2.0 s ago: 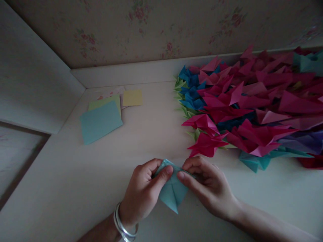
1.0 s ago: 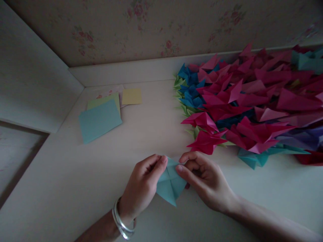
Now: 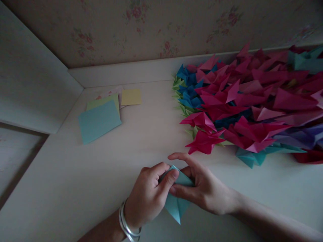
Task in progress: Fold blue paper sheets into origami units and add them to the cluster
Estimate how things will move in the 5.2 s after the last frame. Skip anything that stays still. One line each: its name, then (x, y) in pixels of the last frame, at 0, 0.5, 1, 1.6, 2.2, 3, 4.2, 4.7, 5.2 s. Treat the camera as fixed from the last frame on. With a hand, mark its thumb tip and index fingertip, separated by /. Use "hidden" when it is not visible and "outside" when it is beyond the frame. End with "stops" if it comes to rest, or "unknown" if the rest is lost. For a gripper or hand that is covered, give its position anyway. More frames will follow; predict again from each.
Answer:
light blue origami boat: (178, 196) (178, 181) (173, 165) (172, 178) (175, 183) (179, 185) (180, 164) (177, 169) (178, 182)
left hand: (178, 170)/(170, 187) (171, 162)/(174, 170) (167, 172)/(171, 155) (175, 172)/(171, 189) (174, 176)/(181, 176) (170, 186)/(176, 187) (171, 167)/(176, 165) (172, 168)/(172, 182) (173, 175)/(171, 191)
right hand: (169, 188)/(167, 161) (180, 166)/(173, 149) (186, 169)/(178, 160) (180, 171)/(182, 184) (185, 169)/(175, 167) (193, 173)/(185, 181) (178, 172)/(179, 145) (176, 178)/(172, 147) (178, 167)/(179, 176)

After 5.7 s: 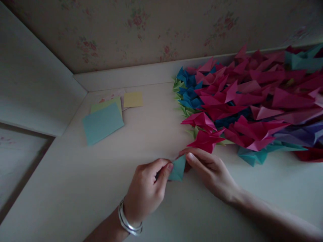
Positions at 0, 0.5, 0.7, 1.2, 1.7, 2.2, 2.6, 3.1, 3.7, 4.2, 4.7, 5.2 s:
light blue origami boat: (177, 169) (179, 159) (179, 172) (182, 177) (182, 165) (178, 161) (176, 170) (181, 169) (173, 173) (180, 163) (181, 166) (179, 170)
left hand: (171, 166)/(173, 174) (176, 167)/(177, 170) (181, 173)/(180, 175) (184, 174)/(186, 173) (178, 177)/(183, 158) (170, 170)/(178, 151) (163, 173)/(180, 154) (178, 178)/(180, 157) (170, 161)/(166, 154) (172, 173)/(180, 161) (174, 168)/(178, 162) (177, 163)/(180, 155)
right hand: (187, 155)/(185, 161) (179, 172)/(178, 173) (181, 172)/(182, 177) (183, 169)/(186, 182) (188, 172)/(181, 162) (186, 168)/(175, 152) (188, 171)/(175, 159) (195, 165)/(182, 164) (188, 171)/(173, 169) (192, 165)/(182, 157) (187, 168)/(189, 171) (183, 168)/(185, 165)

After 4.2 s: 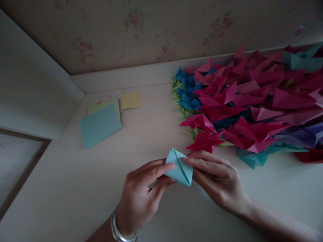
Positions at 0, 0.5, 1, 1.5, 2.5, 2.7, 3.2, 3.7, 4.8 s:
light blue origami boat: (179, 167) (180, 171) (178, 174) (170, 181) (179, 177) (180, 183) (180, 175) (180, 170) (179, 172)
left hand: (171, 177)/(179, 166) (173, 173)/(177, 166) (176, 167)/(179, 158) (172, 163)/(169, 158) (173, 174)/(182, 178) (173, 174)/(177, 175) (175, 177)/(176, 166) (173, 173)/(178, 174) (170, 173)/(174, 183)
right hand: (191, 169)/(181, 162) (186, 172)/(188, 175) (182, 172)/(184, 169) (182, 178)/(171, 178) (186, 178)/(176, 185) (191, 179)/(177, 178) (186, 182)/(179, 174) (181, 175)/(177, 176) (182, 169)/(185, 187)

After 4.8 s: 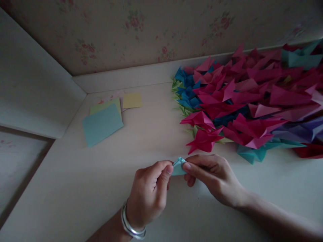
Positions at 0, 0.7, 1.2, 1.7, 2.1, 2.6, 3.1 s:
light blue origami boat: (179, 167) (183, 179) (177, 171) (181, 162) (179, 165) (177, 157) (178, 157)
left hand: (171, 168)/(175, 178) (180, 173)/(191, 175) (174, 166)/(181, 163) (168, 163)/(170, 158) (170, 168)/(177, 167) (164, 157)/(169, 159) (164, 158)/(169, 160)
right hand: (182, 164)/(185, 181) (183, 172)/(185, 185) (179, 169)/(177, 178) (191, 161)/(179, 149) (186, 166)/(179, 162) (187, 158)/(183, 162) (188, 154)/(183, 163)

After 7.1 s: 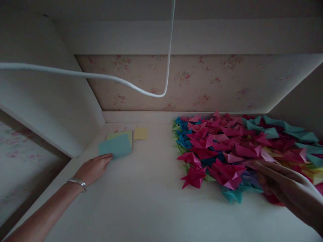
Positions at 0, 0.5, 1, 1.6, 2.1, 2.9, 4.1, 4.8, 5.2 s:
light blue paper sheet: hidden (115, 146) (160, 178) (172, 185) (174, 174) (171, 186) (170, 192) stops

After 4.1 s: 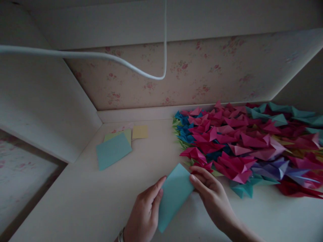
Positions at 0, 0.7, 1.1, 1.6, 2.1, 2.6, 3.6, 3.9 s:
light blue paper sheet: (174, 194) (174, 194) (177, 195) (181, 197) (177, 194) (177, 195) (174, 184) (172, 182)
left hand: (162, 192)/(168, 177) (161, 190)/(167, 178) (163, 197)/(169, 179) (166, 201)/(172, 182) (163, 194)/(168, 179) (162, 194)/(167, 178) (162, 194)/(163, 175) (160, 191)/(160, 174)
right hand: (190, 175)/(188, 171) (187, 176)/(184, 185) (192, 172)/(189, 187) (182, 183)/(176, 192) (187, 177)/(183, 194) (178, 190)/(173, 212) (175, 198)/(179, 209) (169, 210)/(168, 216)

